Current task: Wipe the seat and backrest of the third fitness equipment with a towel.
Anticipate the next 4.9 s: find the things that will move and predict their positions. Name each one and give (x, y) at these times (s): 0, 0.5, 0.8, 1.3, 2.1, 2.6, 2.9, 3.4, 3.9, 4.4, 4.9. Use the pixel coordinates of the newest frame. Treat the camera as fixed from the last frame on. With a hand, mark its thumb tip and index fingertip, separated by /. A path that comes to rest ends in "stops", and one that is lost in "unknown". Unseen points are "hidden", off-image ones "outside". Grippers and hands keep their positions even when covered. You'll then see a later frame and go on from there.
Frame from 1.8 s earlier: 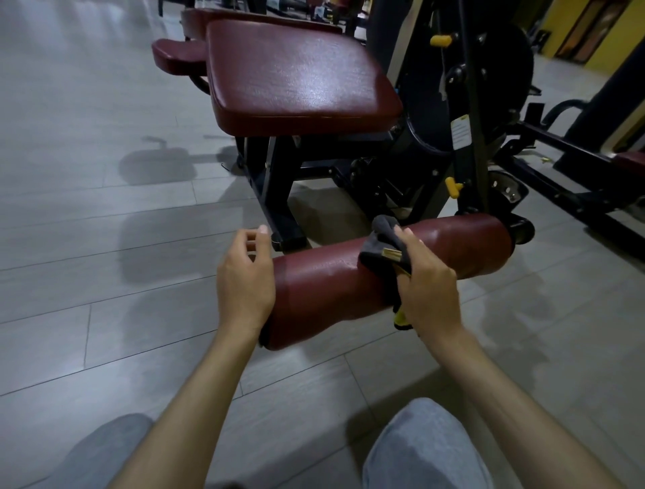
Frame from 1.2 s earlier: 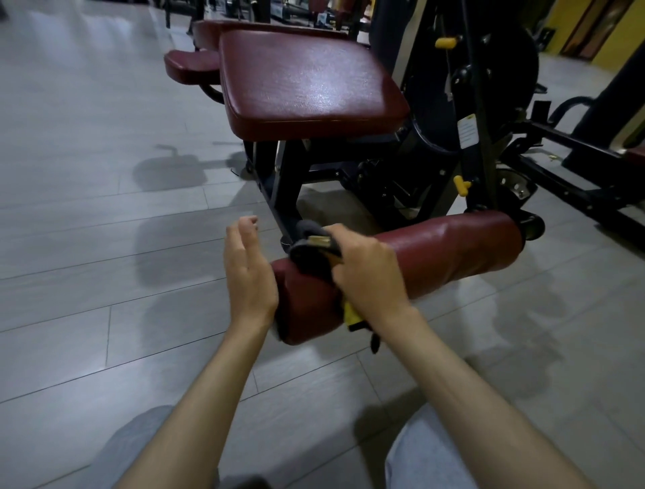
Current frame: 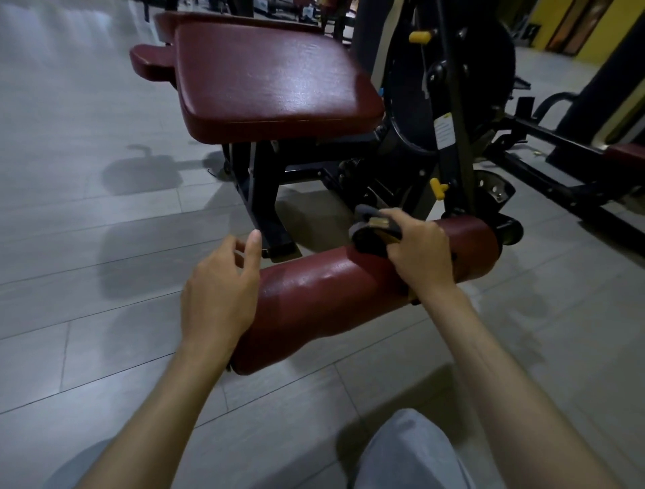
gray and yellow towel: (381, 237) (426, 221) (473, 217) (368, 234) (376, 247) (361, 254) (211, 301) (386, 246) (394, 242) (454, 223) (364, 233)
red padded leg roller: (368, 284) (364, 282) (362, 282) (366, 284) (360, 289) (352, 294) (354, 291) (363, 289) (370, 286) stops
left hand: (254, 233)/(254, 258) (255, 232)/(250, 270) (255, 234)/(253, 265) (257, 237)/(262, 261) (248, 234)/(256, 258) (208, 241)/(222, 252) (152, 239)/(177, 251) (273, 249)/(268, 252) (282, 254)/(269, 260) (285, 251)/(265, 257) (293, 264)/(270, 260)
right hand: (390, 236)/(379, 211) (436, 221)/(429, 205) (483, 216)/(473, 193) (349, 223)/(349, 219) (375, 251)/(380, 225) (375, 256)/(366, 233) (213, 313)/(216, 282) (404, 245)/(390, 225) (407, 240)/(393, 222) (463, 224)/(454, 208) (351, 229)/(357, 221)

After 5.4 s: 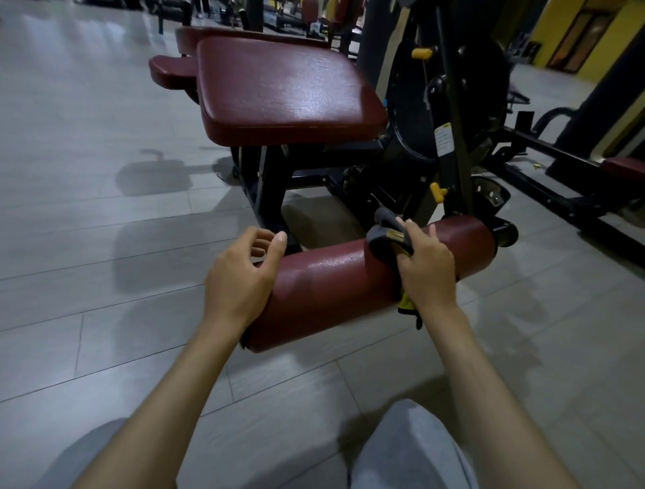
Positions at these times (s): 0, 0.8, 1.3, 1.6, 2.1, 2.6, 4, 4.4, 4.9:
gray and yellow towel: (391, 247) (287, 266) (339, 252) (428, 225) (424, 228) (428, 233) (392, 259) (298, 282) (274, 276)
red padded leg roller: (370, 277) (357, 277) (368, 274) (366, 276) (368, 278) (367, 277) (364, 278) (361, 277) (354, 278)
left hand: (280, 234)/(278, 241) (180, 222)/(203, 236) (271, 226)/(278, 245) (268, 226)/(271, 254) (274, 240)/(273, 257) (271, 243)/(273, 254) (265, 237)/(278, 245) (247, 227)/(266, 239) (198, 230)/(225, 238)
right hand: (404, 249)/(399, 224) (292, 255)/(292, 252) (353, 249)/(345, 236) (436, 220)/(433, 211) (438, 226)/(426, 211) (436, 233)/(428, 218) (403, 268)/(397, 233) (308, 284)/(307, 256) (281, 287)/(291, 256)

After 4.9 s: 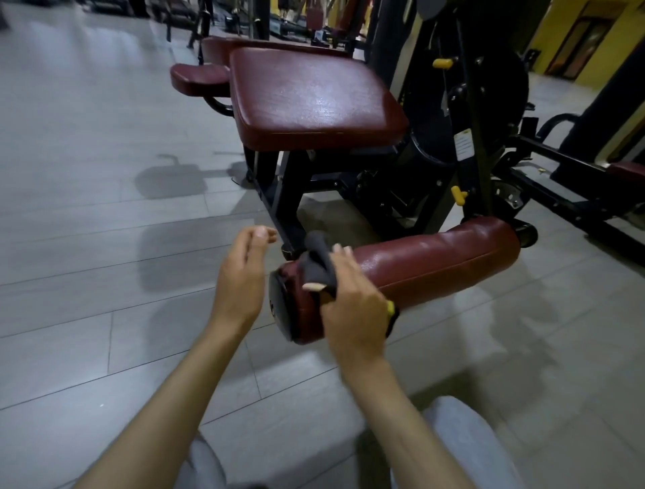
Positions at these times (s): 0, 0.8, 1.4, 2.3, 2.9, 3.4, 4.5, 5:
gray and yellow towel: (321, 272) (455, 234) (469, 230) (443, 237) (397, 243) (416, 249) (311, 268) (448, 233)
red padded leg roller: (398, 274) (408, 271) (409, 273) (411, 269) (415, 273) (409, 273) stops
left hand: (258, 229)/(278, 236) (325, 228)/(321, 242) (326, 229)/(319, 243) (331, 233)/(320, 242) (328, 230)/(322, 242) (321, 226)/(318, 242) (277, 221)/(286, 237) (335, 231)/(319, 243)
right hand: (328, 283)/(337, 254) (471, 238)/(468, 221) (486, 231)/(474, 214) (449, 232)/(443, 222) (391, 232)/(393, 228) (415, 251)/(423, 227) (328, 275)/(321, 259) (460, 241)/(453, 229)

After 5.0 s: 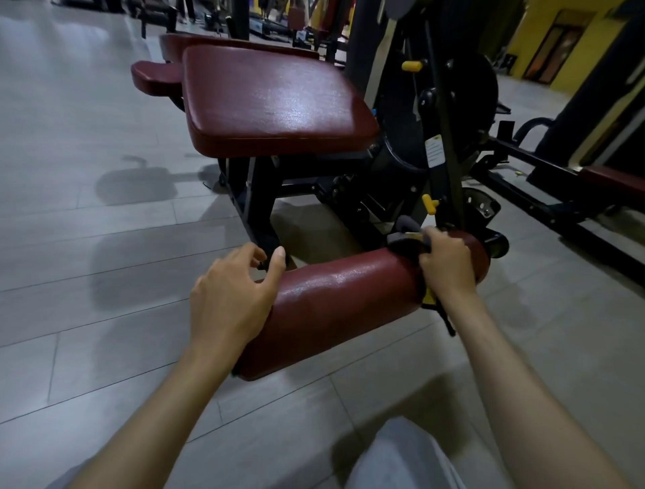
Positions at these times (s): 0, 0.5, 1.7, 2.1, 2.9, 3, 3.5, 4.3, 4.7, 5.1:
gray and yellow towel: (414, 247) (443, 231) (373, 249) (361, 253) (307, 278) (284, 287) (222, 304) (422, 236) (450, 231) (397, 234)
left hand: (281, 252)/(269, 263) (273, 252)/(258, 258) (274, 253)/(262, 263) (252, 245)/(257, 265) (232, 241)/(249, 258) (223, 240)/(244, 252) (172, 232)/(196, 243) (284, 250)/(272, 263) (280, 252)/(269, 267) (286, 255)/(271, 267)
right hand: (426, 255)/(419, 243) (461, 235)/(452, 222) (370, 238)/(370, 235) (360, 246)/(360, 243) (315, 286)/(313, 251) (305, 295)/(293, 259) (231, 300)/(231, 286) (435, 229)/(429, 221) (466, 229)/(455, 215) (395, 227)/(388, 231)

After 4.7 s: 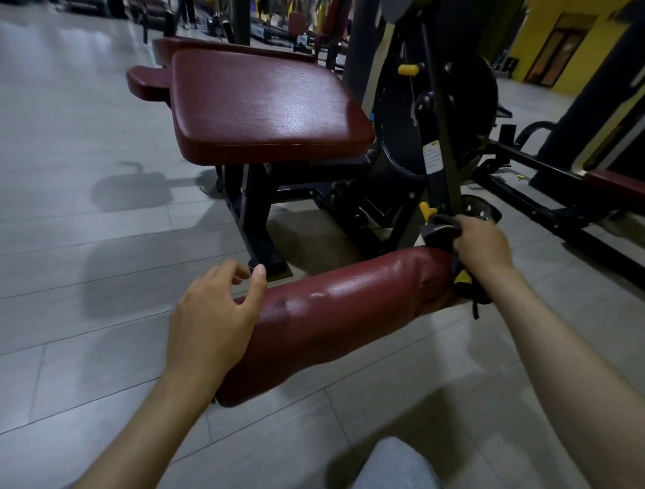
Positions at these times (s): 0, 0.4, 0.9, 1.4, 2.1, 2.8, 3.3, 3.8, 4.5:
gray and yellow towel: (448, 242) (392, 245) (377, 260) (365, 262) (223, 306) (410, 249) (404, 243) (369, 265) (305, 291)
red padded leg roller: (355, 310) (351, 311) (354, 316) (352, 317) (344, 319) (353, 316) stops
left hand: (261, 269)/(252, 284) (269, 273)/(254, 284) (245, 264)/(248, 282) (241, 259)/(243, 279) (134, 250)/(164, 265) (263, 266)/(253, 278) (268, 268)/(256, 284) (251, 264)/(247, 282) (231, 256)/(239, 275)
right hand: (465, 240)/(453, 225) (390, 238)/(383, 242) (389, 258)/(383, 252) (371, 264)/(368, 256) (230, 293)/(233, 283) (424, 245)/(413, 238) (414, 243)/(402, 241) (373, 253)/(370, 254) (318, 290)/(312, 280)

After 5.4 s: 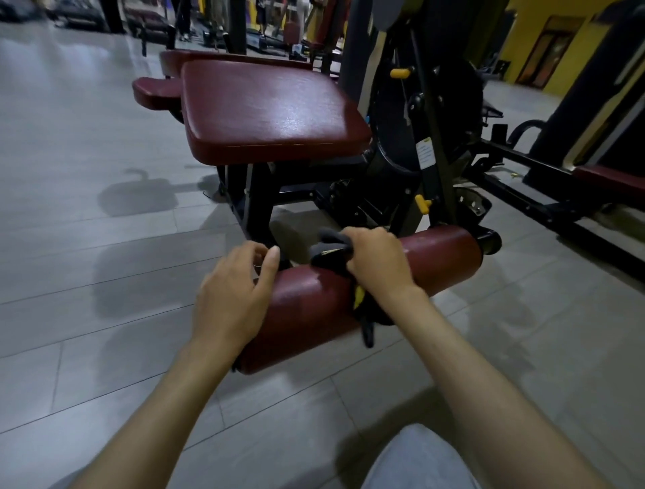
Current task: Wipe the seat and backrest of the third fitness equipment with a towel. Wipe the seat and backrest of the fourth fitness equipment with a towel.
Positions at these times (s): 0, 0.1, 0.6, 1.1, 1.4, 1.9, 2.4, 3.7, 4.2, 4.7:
gray and yellow towel: (343, 262) (377, 249) (425, 228) (355, 273) (507, 183) hidden hidden outside outside outside
red padded leg roller: (363, 289) (359, 291) (355, 292) (366, 285) (366, 270) (366, 270) (366, 270) hidden hidden hidden
left hand: (274, 250)/(271, 260) (272, 251)/(268, 259) (264, 246)/(264, 261) (272, 252)/(270, 251) (420, 107)/(420, 106) unknown
right hand: (355, 257)/(345, 244) (391, 243)/(381, 236) (435, 229)/(425, 225) (362, 259)/(352, 247) (506, 178)/(510, 155) unknown

